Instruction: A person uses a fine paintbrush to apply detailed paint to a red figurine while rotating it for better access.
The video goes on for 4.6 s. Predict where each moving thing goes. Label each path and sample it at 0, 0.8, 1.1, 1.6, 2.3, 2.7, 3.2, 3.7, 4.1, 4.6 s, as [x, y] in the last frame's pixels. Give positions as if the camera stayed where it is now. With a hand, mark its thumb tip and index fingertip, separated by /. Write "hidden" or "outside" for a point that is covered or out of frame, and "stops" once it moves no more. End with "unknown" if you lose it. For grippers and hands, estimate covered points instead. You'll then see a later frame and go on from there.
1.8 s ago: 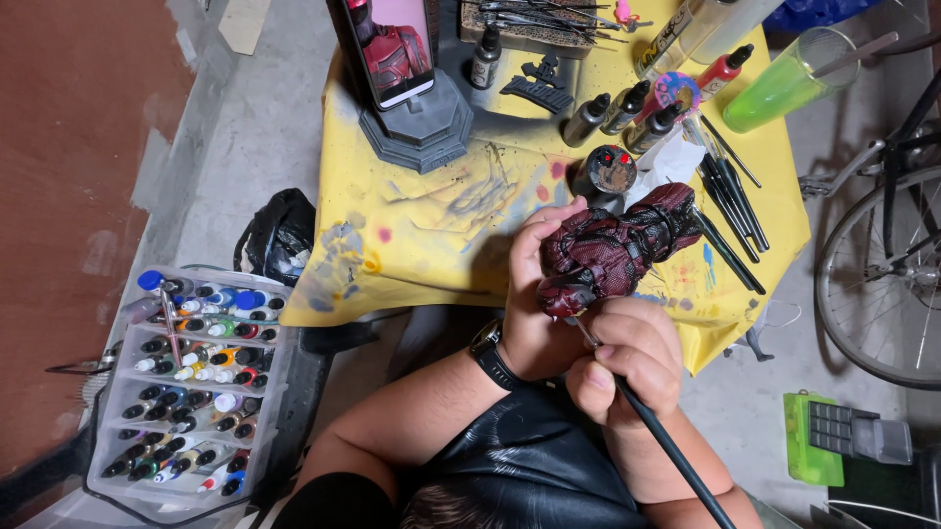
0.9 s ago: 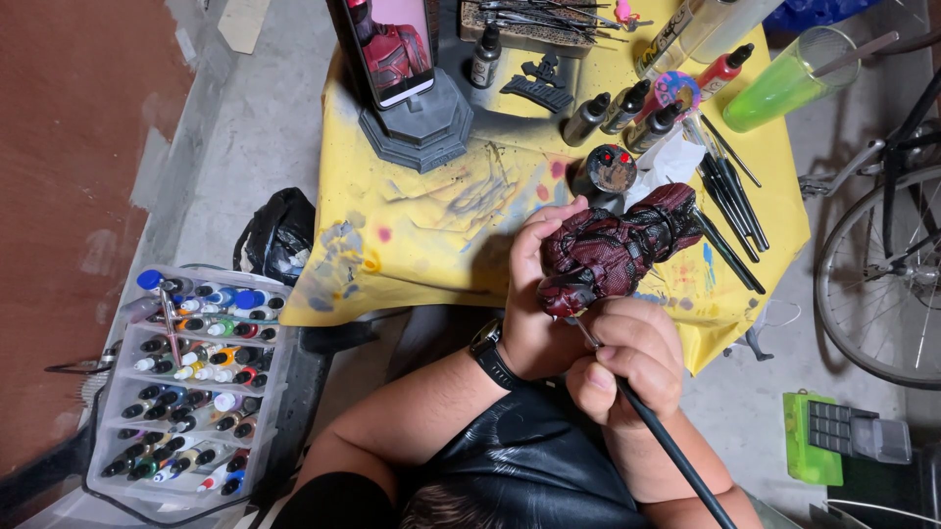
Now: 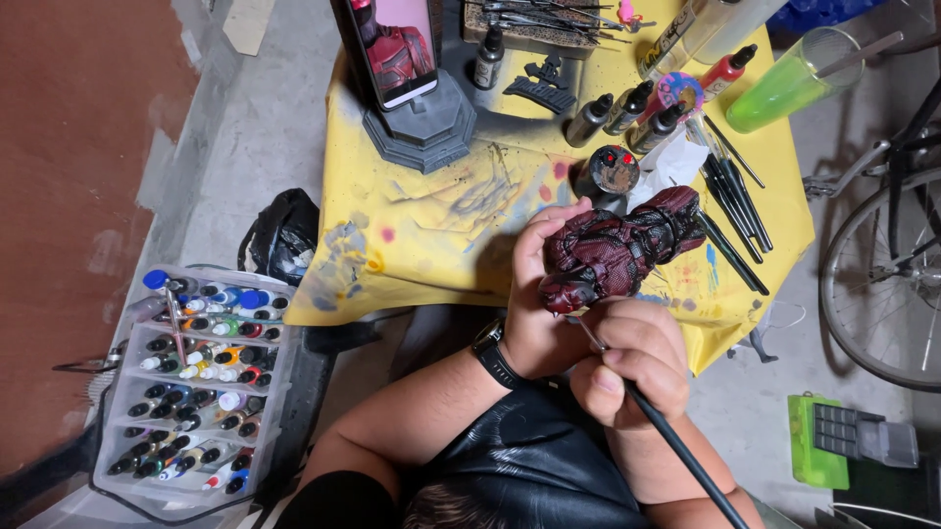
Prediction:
dark red figurine: [619, 251] [548, 324] [541, 348] [533, 364] [527, 365] [524, 364] [524, 362] [527, 356] [526, 357] [527, 378]
long dark fine paintbrush: [663, 429] [804, 366] [799, 371] [790, 368] [786, 368] [787, 370] [788, 371] [790, 370] [790, 372] [758, 388]
left hand: [631, 302]/[561, 224] [516, 363]/[552, 252] [506, 376]/[548, 282] [502, 388]/[551, 308] [501, 383]/[540, 313] [502, 380]/[538, 318] [506, 383]/[545, 313] [511, 386]/[539, 302] [511, 389]/[539, 305] [511, 390]/[545, 333]
right hand: [604, 374]/[608, 360] [758, 338]/[761, 331] [752, 347]/[751, 338] [745, 346]/[747, 337] [744, 348]/[747, 340] [742, 347]/[748, 340] [744, 347]/[748, 340] [744, 347]/[749, 341] [740, 346]/[743, 340] [672, 368]/[681, 354]

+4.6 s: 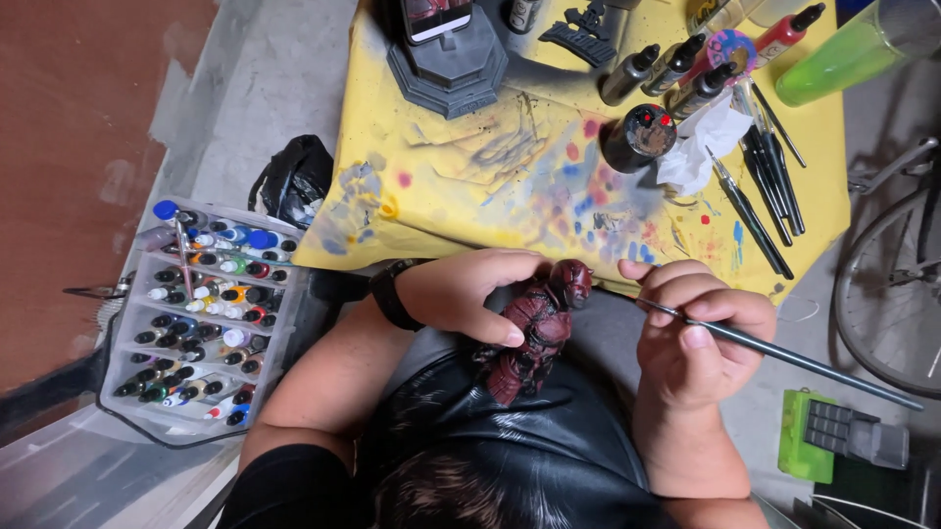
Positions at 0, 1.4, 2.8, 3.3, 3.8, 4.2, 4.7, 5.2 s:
dark red figurine: [534, 331] [532, 339] [597, 238] [622, 228] [642, 220] [651, 228] [656, 221] [665, 207]
long dark fine paintbrush: [779, 353] [743, 345] [653, 349] [669, 343] [684, 343] [701, 355] [688, 340] [685, 334]
left hand: [517, 340]/[556, 288] [522, 310]/[541, 309] [487, 203]/[543, 171] [514, 196]/[510, 210] [540, 241]/[543, 181] [531, 231]/[534, 255] [568, 255]/[574, 259] [524, 239]/[578, 188]
right hand: [689, 327]/[700, 314] [668, 313]/[673, 298] [603, 323]/[656, 296] [609, 310]/[679, 290] [625, 309]/[691, 292] [658, 325]/[689, 296] [646, 315]/[691, 289] [648, 302]/[696, 282]

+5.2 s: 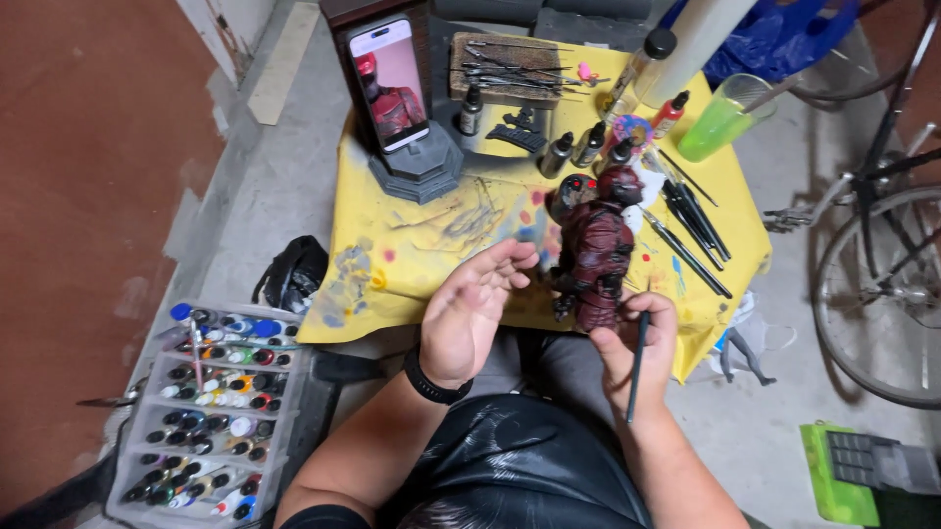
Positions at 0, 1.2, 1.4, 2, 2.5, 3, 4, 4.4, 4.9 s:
dark red figurine: [598, 253] [580, 258] [562, 261] [559, 269] [558, 275] [574, 238] [582, 245] [583, 246] [560, 261]
long dark fine paintbrush: [638, 356] [614, 355] [604, 361] [604, 370] [604, 376] [612, 344] [618, 346] [619, 347] [673, 375]
left hand: [477, 283]/[515, 242] [561, 282]/[558, 262] [554, 291]/[558, 254] [571, 281]/[564, 261] [552, 283]/[552, 268] [574, 277]/[541, 261] [567, 276]/[538, 254] [567, 276]/[543, 258] [541, 282]/[526, 257]
right hand: [601, 331]/[638, 310] [558, 321]/[626, 324] [556, 324]/[610, 337] [555, 335]/[606, 352] [560, 341]/[613, 361] [588, 313]/[622, 301] [571, 327]/[637, 311] [571, 328]/[638, 314] [674, 336]/[651, 307]

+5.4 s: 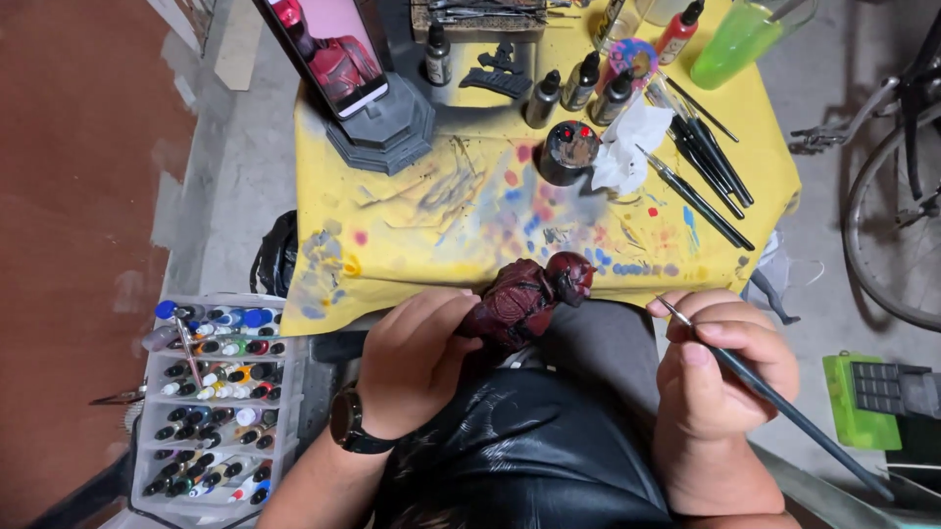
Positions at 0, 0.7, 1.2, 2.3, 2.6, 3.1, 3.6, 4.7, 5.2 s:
dark red figurine: [519, 301] [512, 339] stops
long dark fine paintbrush: [772, 397] [777, 422] [766, 428] [724, 444] [714, 446] [712, 447] [703, 445] stops
left hand: [469, 329]/[475, 304] [470, 345]/[489, 312] [468, 350]/[491, 321] [478, 347]/[480, 304] stops
right hand: [693, 343]/[704, 335] [660, 370]/[668, 354] [647, 374]/[646, 362] [612, 375]/[621, 367] [608, 375]/[613, 366] [602, 372]/[611, 364] stops

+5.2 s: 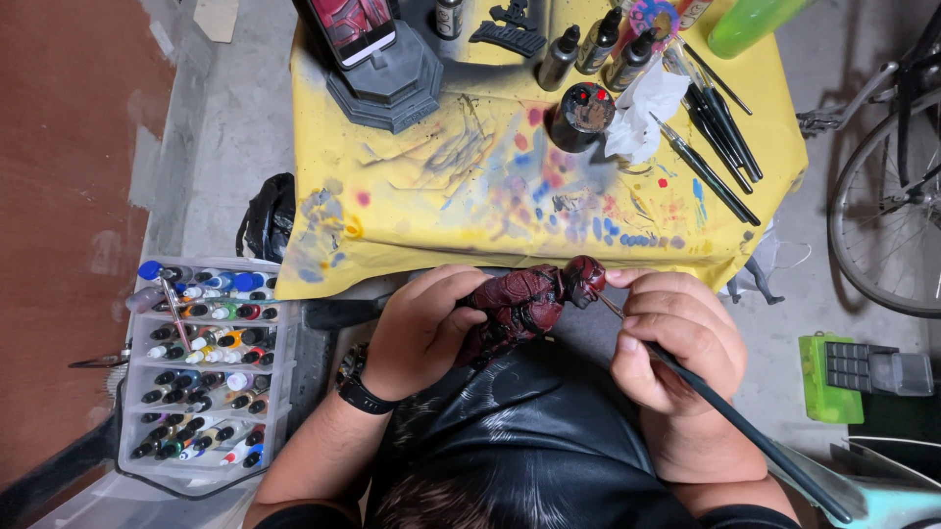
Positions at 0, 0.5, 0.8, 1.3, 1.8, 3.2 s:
left hand: [485, 306]/[489, 261] [488, 306]/[491, 263] [487, 306]/[490, 264] [489, 306]/[492, 265] [487, 306]/[491, 267] [478, 314]/[493, 282]

